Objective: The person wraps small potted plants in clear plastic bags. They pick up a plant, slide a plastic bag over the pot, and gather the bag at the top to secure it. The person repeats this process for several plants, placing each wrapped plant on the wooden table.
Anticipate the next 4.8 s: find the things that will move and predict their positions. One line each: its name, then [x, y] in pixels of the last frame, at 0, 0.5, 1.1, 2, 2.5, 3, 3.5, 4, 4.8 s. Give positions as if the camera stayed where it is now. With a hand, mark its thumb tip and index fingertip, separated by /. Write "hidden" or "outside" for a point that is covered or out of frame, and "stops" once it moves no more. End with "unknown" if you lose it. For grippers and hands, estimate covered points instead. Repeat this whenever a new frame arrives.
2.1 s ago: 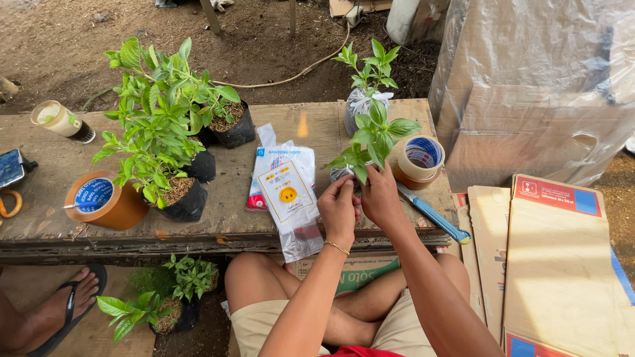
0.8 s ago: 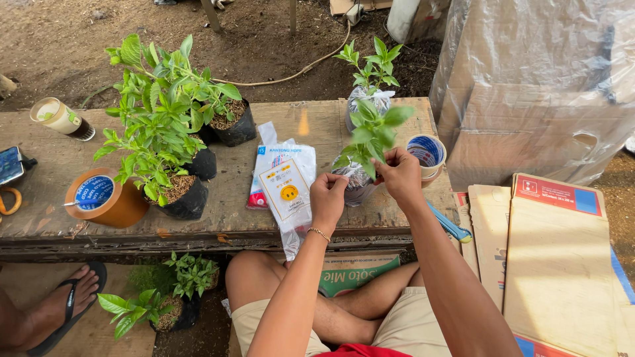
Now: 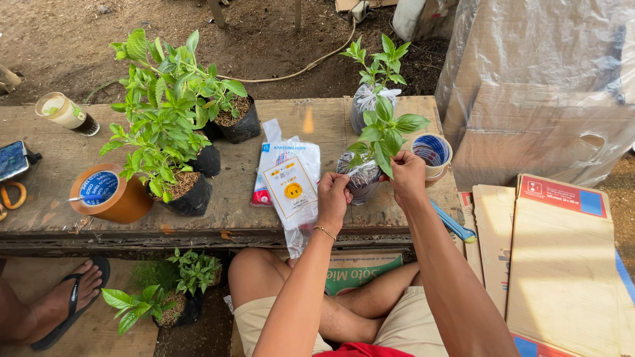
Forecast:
broad-leaved potted plant in tied clear bag: [365, 165] [366, 159] [357, 144] [343, 91] [380, 80] [380, 91] stops
slender potted plant in tied clear bag: [373, 95] [373, 95] [373, 95] [373, 95] [417, 87] [424, 91] stops
left hand: [346, 176]/[345, 181] [347, 180]/[336, 178] [359, 180]/[334, 163] [356, 107]/[324, 90] [389, 96]/[358, 79] [311, 129]/[306, 121] [197, 209]/[198, 208] [211, 200]/[203, 194] [215, 200]/[213, 199]
right hand: [384, 151]/[385, 156] [388, 153]/[387, 154] [368, 176]/[367, 165] [346, 162]/[350, 152] [347, 161]/[355, 151] [341, 169]/[345, 168] [226, 200]/[230, 198] [171, 184]/[184, 186] [195, 182]/[182, 177]

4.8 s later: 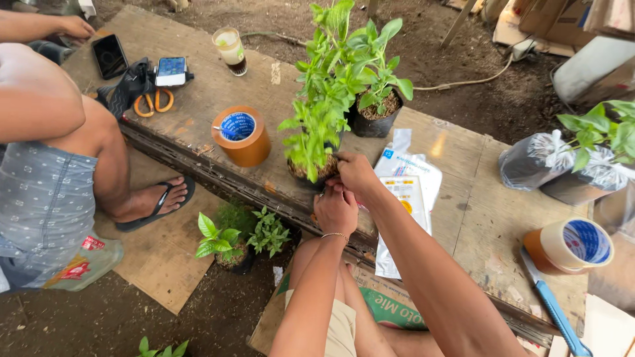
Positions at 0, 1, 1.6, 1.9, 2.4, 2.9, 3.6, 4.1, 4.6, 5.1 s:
small leafy plant in black pot: [314, 157] [510, 206] [505, 209] stops
clear plastic bag: hidden hidden hidden [416, 277] [425, 286] [446, 321] [489, 311] [532, 316] [523, 295] [544, 325]
bag packet with yellow smiley: [404, 209] [404, 209] [404, 209] [404, 209] [403, 214] [404, 217] [392, 219] stops
left hand: [347, 189]/[343, 186] [394, 208]/[392, 200] [428, 295]/[413, 268] [426, 279]/[431, 248] [419, 268]/[416, 240] [420, 277]/[414, 236] [487, 323]/[493, 291] [537, 326]/[536, 310] [461, 274]/[444, 236] [434, 298]/[457, 303]
right hand: [341, 164]/[328, 154] [535, 248]/[532, 228] [459, 264]/[472, 250] [424, 280]/[426, 292] [429, 296]/[421, 299] outside/[479, 348] [512, 306]/[502, 310] [574, 320]/[571, 315] [529, 308]/[524, 304] [547, 334]/[535, 318]

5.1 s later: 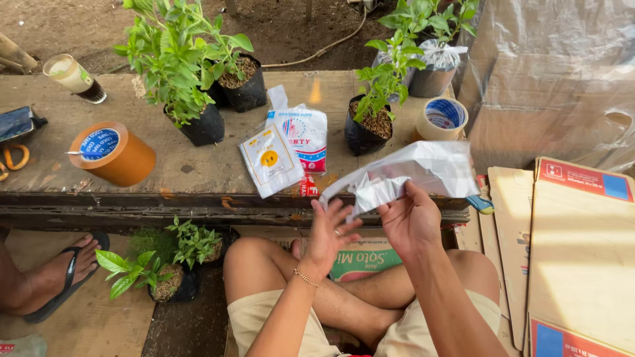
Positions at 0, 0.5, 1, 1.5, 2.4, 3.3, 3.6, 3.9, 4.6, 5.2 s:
clear plastic bag: [405, 177] [368, 213] [355, 218] [352, 223] [354, 237] [360, 233] [379, 232] [381, 221] [405, 236] [391, 228]
left hand: [318, 203]/[348, 202] [337, 218]/[347, 215] [332, 208]/[345, 214] [352, 222]/[364, 227] [354, 238]/[363, 226] [356, 230]/[344, 219] [369, 227]/[361, 218] [382, 242]/[376, 232] [355, 224]/[364, 223] [362, 216]/[367, 216]
right hand: [410, 183]/[397, 174] [389, 215]/[384, 211] [370, 244]/[370, 271] [362, 224]/[375, 232] [366, 247]/[375, 210] [380, 255]/[400, 224] [391, 266]/[388, 262] [392, 241]/[391, 235] [397, 232]/[389, 222] [396, 225]/[375, 217]

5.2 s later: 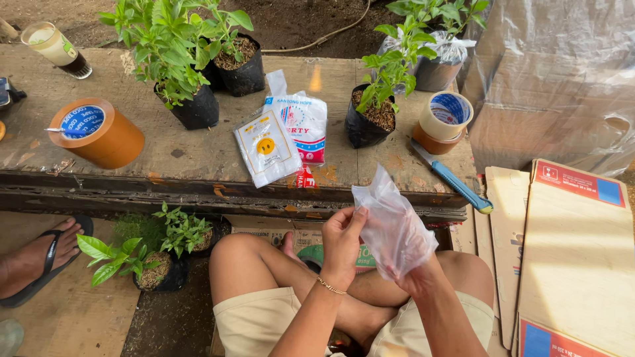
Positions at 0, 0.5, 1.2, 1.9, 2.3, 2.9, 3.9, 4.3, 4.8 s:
clear plastic bag: [393, 224] [385, 224] [383, 220] [355, 200] [354, 193] [373, 207] [370, 212] [371, 206] [366, 197]
left hand: [363, 210]/[368, 210] [347, 223]/[347, 216] [316, 230]/[319, 226] [332, 204]/[326, 185] [322, 205]/[321, 197] [349, 210]/[344, 199] [357, 224]/[355, 183] [356, 207]/[341, 176] [355, 191]/[339, 177]
right hand: [400, 221]/[377, 212] [412, 203]/[381, 190] [377, 215]/[369, 189] [377, 218]/[371, 203] [394, 208]/[390, 203] [388, 223]/[408, 202] [380, 217]/[390, 202] [388, 205]/[404, 184] [408, 198]/[425, 174]

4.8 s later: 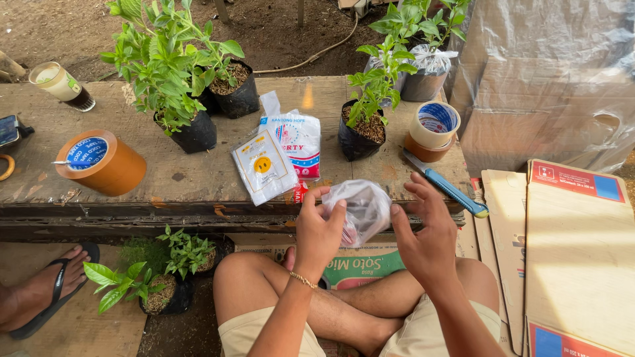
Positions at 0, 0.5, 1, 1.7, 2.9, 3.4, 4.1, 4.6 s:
small leafy plant in black pot: [366, 119] [366, 119] [362, 112] [361, 121] [400, 109] [376, 131] [369, 142] [375, 142]
clear plastic bag: [357, 210] [350, 174] [327, 164] [327, 173] [364, 171] [346, 183] [345, 179] [348, 176]
left hand: [346, 205]/[331, 192] [333, 157]/[331, 158] [313, 153]/[315, 156] [314, 159]/[314, 159] [351, 148]/[358, 151] [337, 152]/[344, 158] [338, 172]/[328, 159] [343, 196]/[339, 192]
right hand: [395, 209]/[409, 185] [388, 156]/[391, 136] [355, 149]/[375, 102] [350, 153]/[366, 107] [391, 102]/[392, 103] [364, 136]/[367, 128] [352, 152]/[381, 143] [356, 148]/[384, 148]

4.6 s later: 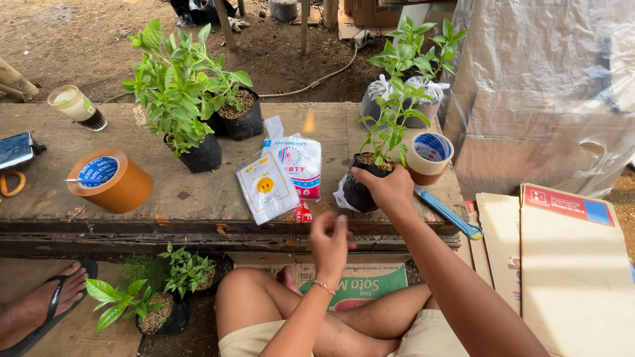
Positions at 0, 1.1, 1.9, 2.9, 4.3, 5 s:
small leafy plant in black pot: [373, 167] [373, 183] [367, 180] [366, 180] [363, 183] [372, 178]
clear plastic bag: [347, 198] [350, 200] [347, 196] [365, 205] [361, 201] [367, 196]
left hand: [342, 216]/[339, 213] [342, 202]/[335, 198] [341, 187]/[342, 185] [333, 196]/[330, 185] [338, 173]/[341, 180] [339, 185]/[344, 186]
right hand: [355, 172]/[381, 172] [352, 196]/[383, 180] [351, 194]/[388, 168] [408, 184]/[404, 184] [394, 174]/[387, 172] [399, 176]/[393, 179]

